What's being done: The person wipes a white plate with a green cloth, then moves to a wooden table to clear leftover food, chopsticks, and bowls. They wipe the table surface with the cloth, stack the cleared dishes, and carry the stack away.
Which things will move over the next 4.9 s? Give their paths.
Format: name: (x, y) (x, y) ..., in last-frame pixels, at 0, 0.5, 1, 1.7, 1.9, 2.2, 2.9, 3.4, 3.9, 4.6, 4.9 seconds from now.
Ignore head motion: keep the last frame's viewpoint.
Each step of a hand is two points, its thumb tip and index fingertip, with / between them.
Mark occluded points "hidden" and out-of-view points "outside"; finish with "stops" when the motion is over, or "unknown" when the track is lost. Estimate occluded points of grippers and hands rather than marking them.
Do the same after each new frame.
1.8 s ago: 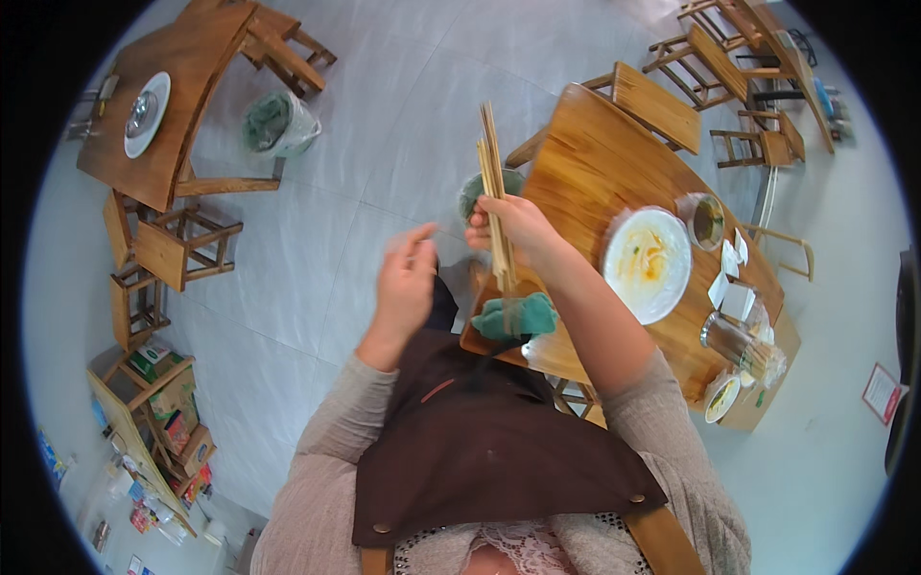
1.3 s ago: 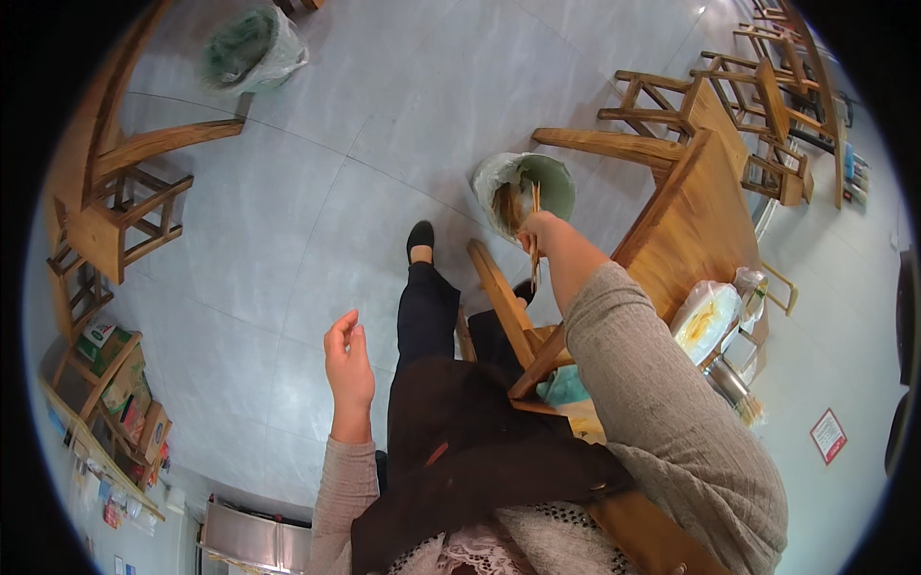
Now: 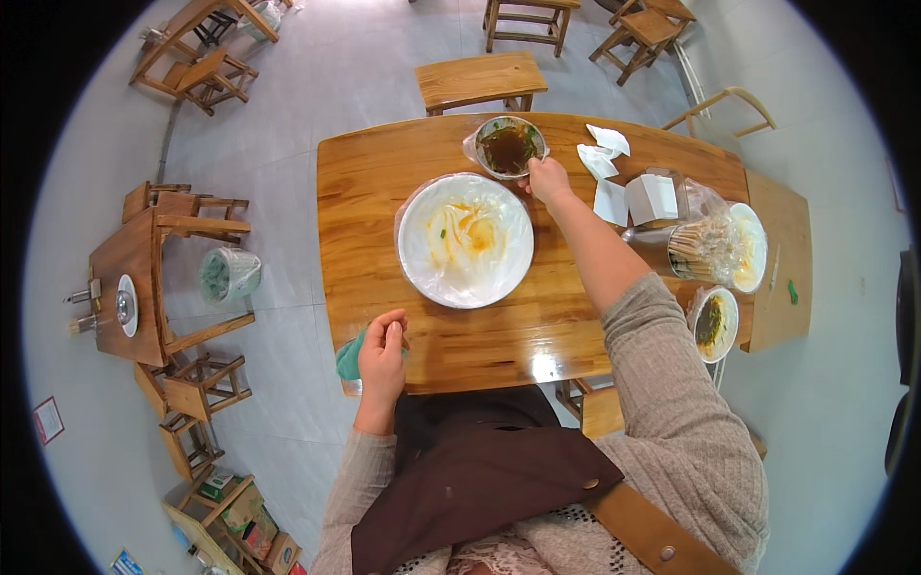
small steel bowl: (508, 147) (530, 232) (562, 322) (525, 352) (521, 351) (511, 362) (473, 330) (458, 316) (451, 301) (456, 308) (447, 293)
clear plastic liner with brown soup: (507, 148) (535, 235) (563, 323) (524, 350) (520, 349) (509, 358) (477, 332) (461, 315) (457, 299) (460, 305) (451, 288)
left hand: (395, 322)/(401, 311) (485, 204)/(511, 212) (522, 282)/(534, 291) (501, 317)/(524, 336) (503, 328)/(518, 345) (494, 324)/(510, 328) (450, 284)/(455, 272) (436, 281)/(455, 280) (422, 270)/(441, 268) (426, 276)/(445, 275) (412, 265)/(430, 260)
right hand: (524, 162)/(523, 171) (566, 237)/(563, 248) (592, 329)/(586, 327) (564, 360)/(558, 359) (561, 363)/(554, 362) (552, 370)/(546, 368) (512, 331)/(508, 328) (499, 306)/(481, 292) (481, 302)/(472, 282) (481, 290)/(467, 277) (488, 302)/(481, 306)

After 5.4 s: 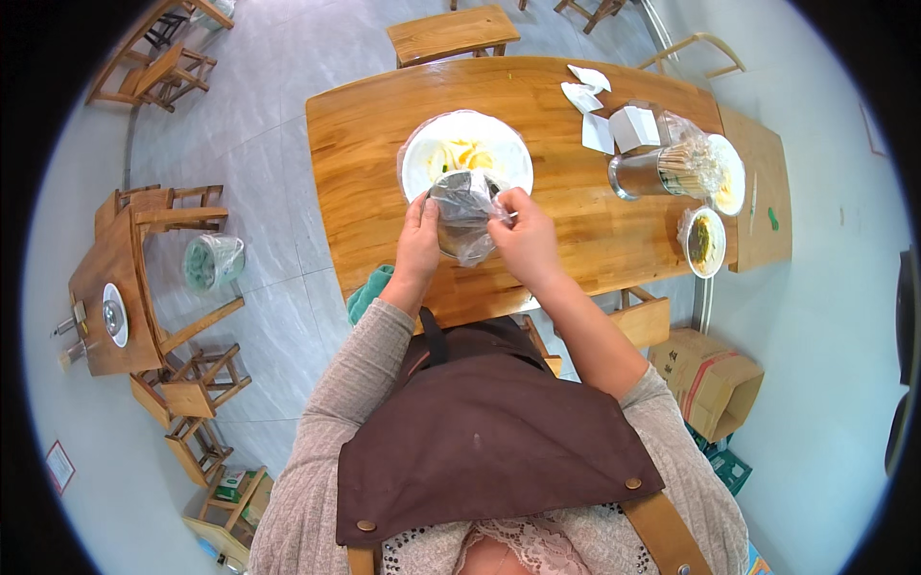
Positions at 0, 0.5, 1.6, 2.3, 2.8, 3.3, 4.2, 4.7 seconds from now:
green cloth: (370, 292) (370, 292) (369, 307) (424, 237) (505, 264) (632, 226) (623, 225) (619, 224)
small steel bowl: (466, 213) (398, 226) (430, 140) (420, 243) (492, 249) (539, 244) (571, 240) (571, 240)
clear plastic liner with brown soup: (469, 214) (493, 172) (477, 173) stops
white bowl: (704, 241) (704, 241) (704, 241) (704, 241) (704, 241) (704, 241) (662, 248) (598, 257)
clear plastic liner with broth and herbs: (701, 241) (701, 241) (701, 241) (701, 241) (701, 241) (701, 241) (657, 247) (609, 253)
left hand: (428, 199)/(433, 189) (363, 219)/(371, 212) (399, 154)/(409, 108) (397, 218)/(401, 204) (480, 224)/(480, 214) (527, 224)/(523, 221) (637, 210)/(639, 223) (609, 247)/(624, 244)
right hand: (486, 212)/(496, 207) (509, 171)/(507, 162) (384, 307)/(368, 295) (432, 247)/(434, 238) (507, 274)/(508, 263) (621, 229)/(621, 230) (677, 284)/(671, 274) (625, 285)/(615, 276)

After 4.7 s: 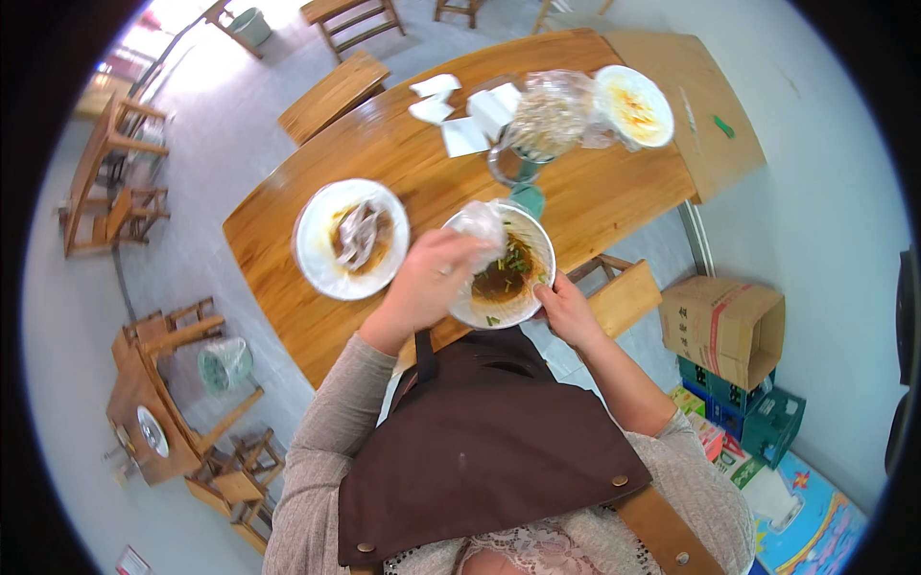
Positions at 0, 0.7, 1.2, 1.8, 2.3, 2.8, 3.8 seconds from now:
white bowl: (499, 264) (345, 345) (348, 341) (335, 350) stops
clear plastic liner with broth and herbs: (497, 259) (358, 337) (357, 340) (330, 342) (353, 225) (364, 217) (352, 223)
left hand: (468, 263)/(484, 251) (357, 379)/(365, 374) (335, 376)/(341, 368) (356, 370)/(357, 360) (308, 488)/(297, 497) outside (374, 253)/(384, 242)
right hand: (535, 283)/(527, 275) (382, 333)/(395, 331) (383, 324)/(375, 314) (340, 346)/(339, 345) (354, 217)/(342, 207) (361, 212)/(362, 196) (455, 174)/(461, 158)

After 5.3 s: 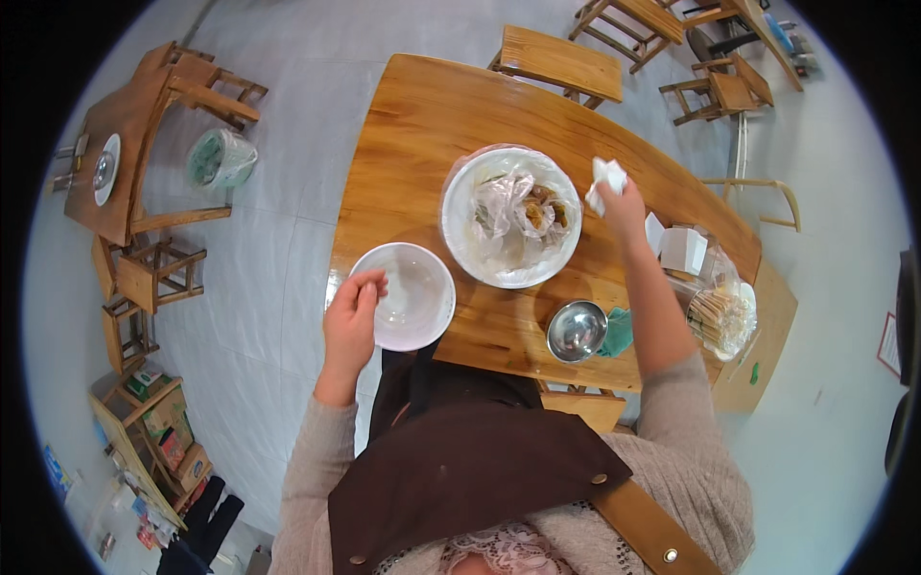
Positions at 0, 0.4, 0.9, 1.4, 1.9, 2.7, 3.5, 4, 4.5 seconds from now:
large white plate: (511, 217) (511, 217) (502, 213) (519, 207) (494, 213) (495, 194) stops
sauce-stained clear plastic plate liner: (509, 217) (509, 217) (500, 213) (519, 206) (492, 212) (525, 193) (509, 206) (386, 149) (341, 196)
crumpled white napkins: (606, 183) (520, 215) (531, 210) (531, 210) (531, 210) hidden hidden hidden hidden
left hand: (370, 283)/(382, 273) (421, 190)/(421, 180) (431, 172)/(447, 183) (478, 202)/(471, 201) (423, 200)/(440, 211) (505, 226)/(532, 225) (533, 269)/(542, 252) (256, 301)/(262, 284) (246, 332)/(252, 321)
right hand: (597, 185)/(601, 180) (519, 243)/(530, 207) (550, 238)/(546, 228) (565, 243)/(562, 230) (558, 232)/(551, 215) (556, 218)/(552, 209) (531, 212)/(532, 212) (406, 118)/(402, 98) (356, 180)/(366, 179)

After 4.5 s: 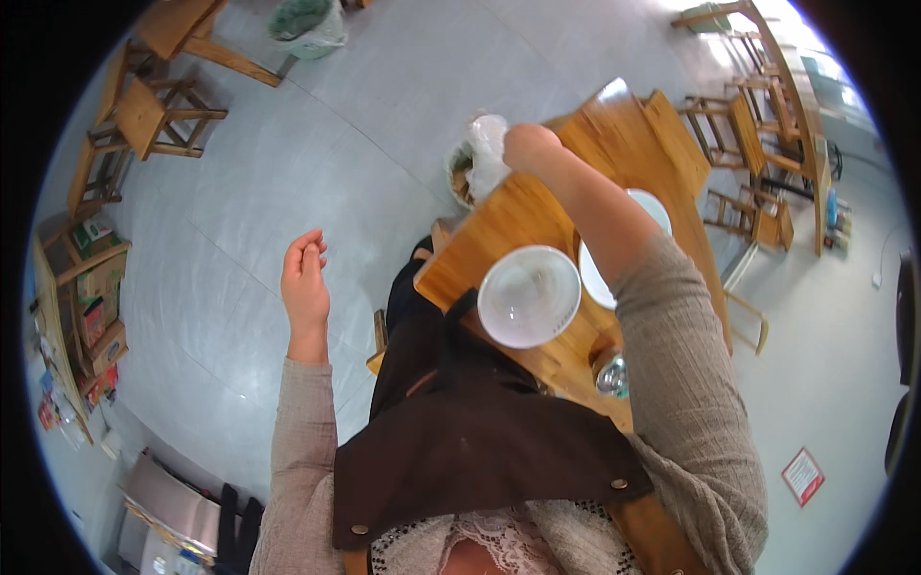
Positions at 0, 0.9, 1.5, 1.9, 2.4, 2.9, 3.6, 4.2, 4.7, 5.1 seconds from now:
small steel bowl: (613, 375) (611, 365) (616, 255) (642, 246) stops
white bowl: (528, 296) (545, 313) (616, 254) (636, 241) stops
left hand: (309, 245)/(319, 233) (489, 280)/(483, 272) (567, 202)/(553, 204) (573, 178)/(561, 178) (602, 331)/(607, 322) (593, 306)/(601, 305) (584, 326)/(583, 321) (553, 264)/(551, 271) (474, 141)/(468, 130) (470, 150)/(450, 158)
right hand: (512, 151)/(514, 154) (599, 374)/(589, 375) (637, 314)/(636, 313) (605, 298)/(605, 299) (649, 327)/(652, 326) (650, 322)/(655, 322) (602, 336)/(600, 332) (578, 315)/(577, 307) (497, 149)/(504, 143) (526, 189)/(519, 180)

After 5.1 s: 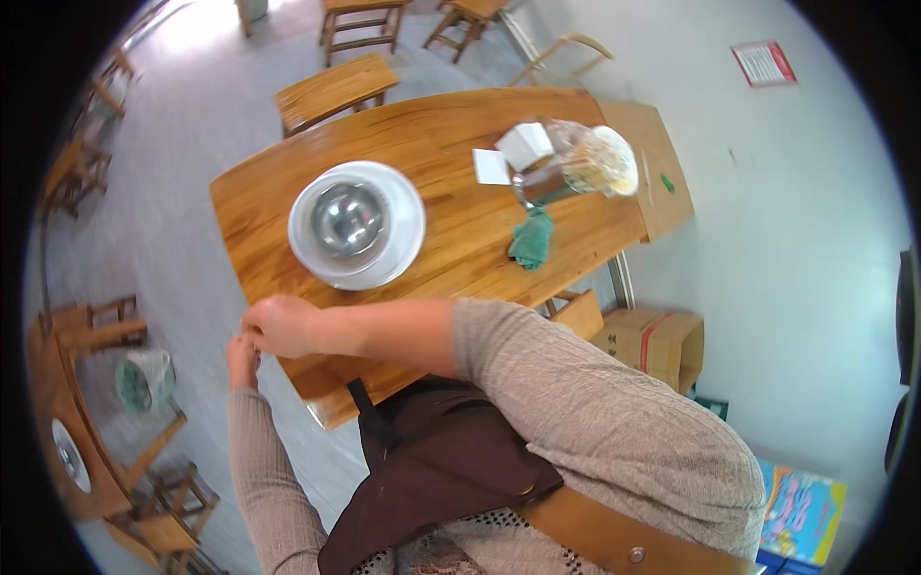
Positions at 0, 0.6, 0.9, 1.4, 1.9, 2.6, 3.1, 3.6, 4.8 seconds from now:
green cloth: (531, 239) (531, 239) (531, 239) (531, 239) (531, 239) (531, 239) (532, 230) (566, 201) (593, 176)
crumpled clear plastic bag: (567, 135) (567, 135) (537, 144) (610, 149) (592, 165) stops
white plate wrapped in plastic: (617, 160) (617, 160) (617, 160) (617, 160) (617, 160) (617, 160) (617, 160) (610, 171) (561, 315)
left hand: (255, 323)/(259, 339) (364, 312)/(358, 300) (482, 296)/(476, 285) (513, 272)/(508, 267) (515, 260)/(510, 255) (493, 276)/(489, 274) (530, 251)/(535, 229) (557, 217)/(569, 200) (583, 187)/(593, 180)
right hand: (256, 337)/(253, 335) (594, 182)/(608, 171) (542, 170)/(552, 144) (620, 163)/(621, 162) (556, 193)/(559, 191) (538, 150)/(536, 150) (634, 168)/(630, 169) (617, 198)/(612, 198) (573, 343)/(568, 341)

